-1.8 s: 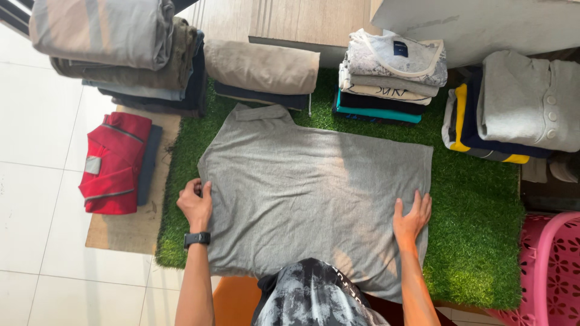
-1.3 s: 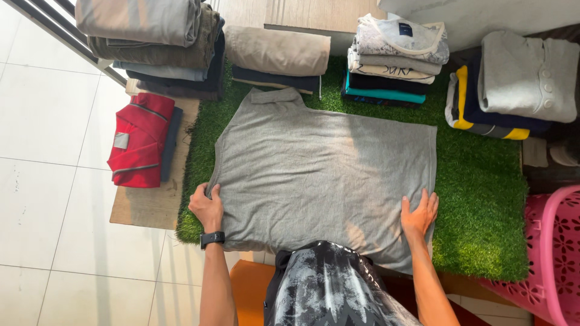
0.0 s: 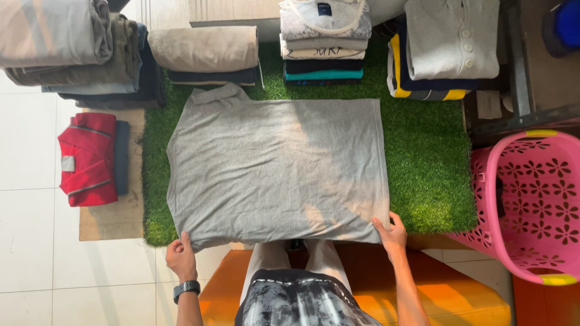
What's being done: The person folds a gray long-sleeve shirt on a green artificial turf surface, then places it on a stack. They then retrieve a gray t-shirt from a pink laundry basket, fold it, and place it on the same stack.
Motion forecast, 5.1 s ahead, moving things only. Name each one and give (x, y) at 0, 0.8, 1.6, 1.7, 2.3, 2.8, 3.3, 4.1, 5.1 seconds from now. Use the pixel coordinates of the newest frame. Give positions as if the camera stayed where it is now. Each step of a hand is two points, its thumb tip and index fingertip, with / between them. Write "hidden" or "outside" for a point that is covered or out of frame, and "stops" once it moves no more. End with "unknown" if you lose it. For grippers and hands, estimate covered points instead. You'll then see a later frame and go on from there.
gray t-shirt: (276, 168) (274, 176) (272, 191) (273, 191) (269, 192) (269, 174) (272, 163) (278, 157) (279, 153)
left hand: (185, 233)/(183, 240) (199, 248)/(196, 245) (194, 285)/(190, 269) (193, 286)/(191, 270) (183, 275)/(184, 263) (174, 241)/(176, 233) (176, 212)/(177, 206) (188, 179)/(189, 179) (191, 157)/(193, 158)
right hand: (373, 220)/(384, 214) (374, 238)/(376, 234) (383, 244)/(382, 243) (382, 244)/(381, 244) (386, 235)/(384, 233) (390, 211)/(388, 212) (389, 190)/(387, 190) (380, 172)/(377, 174) (381, 161)/(379, 163)

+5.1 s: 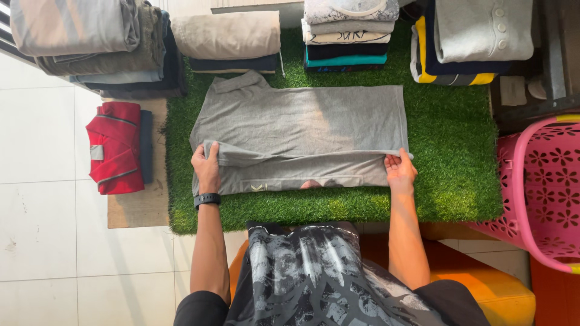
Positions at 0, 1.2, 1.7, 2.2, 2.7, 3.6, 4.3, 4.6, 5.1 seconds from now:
left hand: (214, 143)/(215, 144) (223, 187)/(199, 178) (239, 177)/(216, 166) (221, 141)/(206, 137) (220, 147)/(211, 152) (222, 177)/(211, 154) (223, 178)/(211, 151) (226, 182)/(211, 152) (242, 167)/(225, 150)
right hand: (402, 146)/(399, 149) (320, 190)/(337, 165) (373, 168)/(398, 156) (283, 159)/(283, 155) (263, 151)/(263, 154) (261, 166)/(262, 159) (261, 171)/(261, 161) (261, 174)/(264, 160) (259, 168)/(258, 146)

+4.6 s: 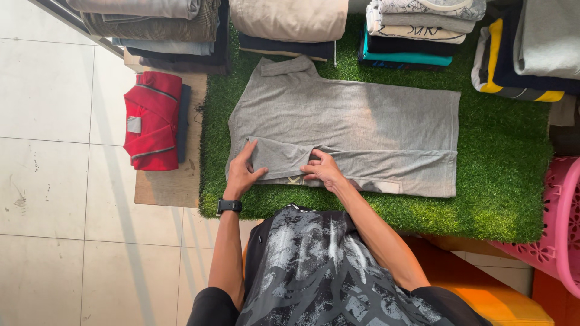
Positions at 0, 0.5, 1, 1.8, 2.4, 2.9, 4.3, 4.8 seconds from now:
gray t-shirt: (343, 136) (345, 137) (344, 132) (344, 132) (344, 132) (345, 132) (349, 140) (348, 148)
left hand: (267, 171)/(256, 138) (285, 158)/(270, 138) (260, 161)/(242, 145) (260, 163)/(239, 146) (256, 136)/(236, 126) (281, 83)/(273, 60) (254, 80)/(267, 72) (252, 116)/(265, 105)
right hand: (302, 167)/(304, 152) (301, 161)/(304, 138) (319, 176)/(330, 148) (415, 169)/(437, 155) (435, 149)/(449, 145) (428, 104)/(436, 87) (455, 111)/(455, 105) (458, 132)/(460, 127)

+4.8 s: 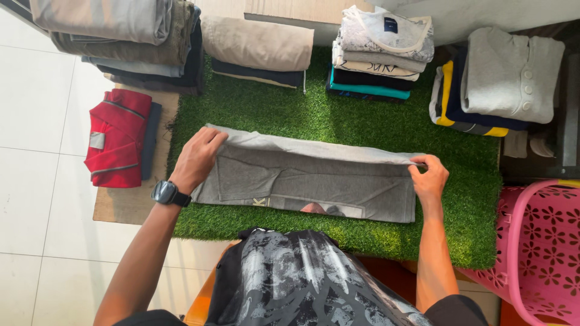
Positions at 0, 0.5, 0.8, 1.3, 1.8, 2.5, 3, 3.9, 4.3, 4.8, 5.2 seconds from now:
left hand: (212, 144)/(225, 135) (217, 179)/(226, 170) (221, 189)/(230, 179) (221, 190)/(230, 181) (217, 188)/(227, 181) (247, 154)/(230, 134) (243, 154)/(222, 134) (256, 206)/(247, 189) (245, 204)/(244, 196) (226, 199)/(229, 189) (228, 172)/(230, 162)
right hand: (412, 163)/(414, 159) (401, 191)/(403, 187) (397, 194)/(399, 189) (398, 192)/(399, 186) (398, 197)/(398, 192) (335, 165)/(350, 146) (378, 167)/(401, 157) (265, 194)/(261, 174) (267, 199)/(260, 192) (267, 193)/(261, 185) (267, 174)/(269, 153)

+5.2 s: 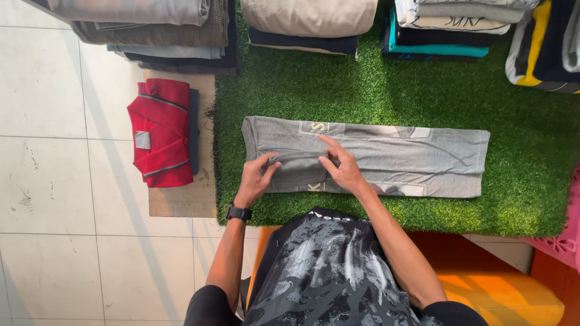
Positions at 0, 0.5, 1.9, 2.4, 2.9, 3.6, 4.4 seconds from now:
left hand: (279, 164)/(279, 153) (277, 158)/(280, 137) (294, 145)/(271, 123) (285, 144)/(268, 122) (286, 136)/(267, 116) (281, 137)/(263, 118) (343, 156)/(330, 138)
right hand: (320, 162)/(320, 138) (318, 156)/(313, 148) (303, 166)/(314, 132) (325, 146)/(337, 121) (351, 143)/(373, 122) (417, 149)/(443, 133) (469, 164)/(480, 161)

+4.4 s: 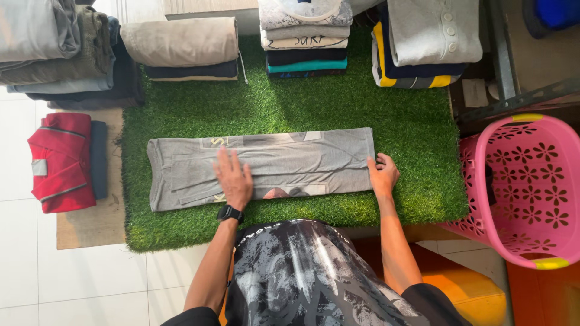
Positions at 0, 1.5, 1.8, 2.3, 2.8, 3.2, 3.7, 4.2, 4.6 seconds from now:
gray t-shirt: (263, 167) (274, 158) (274, 157) (272, 159) (274, 157) (275, 156) (279, 154) (272, 155) (264, 158)
left hand: (246, 163)/(231, 149) (341, 164)/(344, 156) (340, 164)/(343, 156) (348, 159)/(342, 146) (379, 180)/(359, 145) (360, 171)/(361, 143) (383, 175)/(367, 146) (354, 151)/(343, 139) (341, 154)/(330, 145)
right hand: (367, 158)/(379, 154) (371, 158)/(377, 164) (372, 157)/(378, 163) (365, 158)/(377, 151) (362, 154)/(366, 151) (381, 141)/(365, 142) (389, 140)/(368, 130) (369, 141)/(357, 127) (361, 151)/(348, 136)

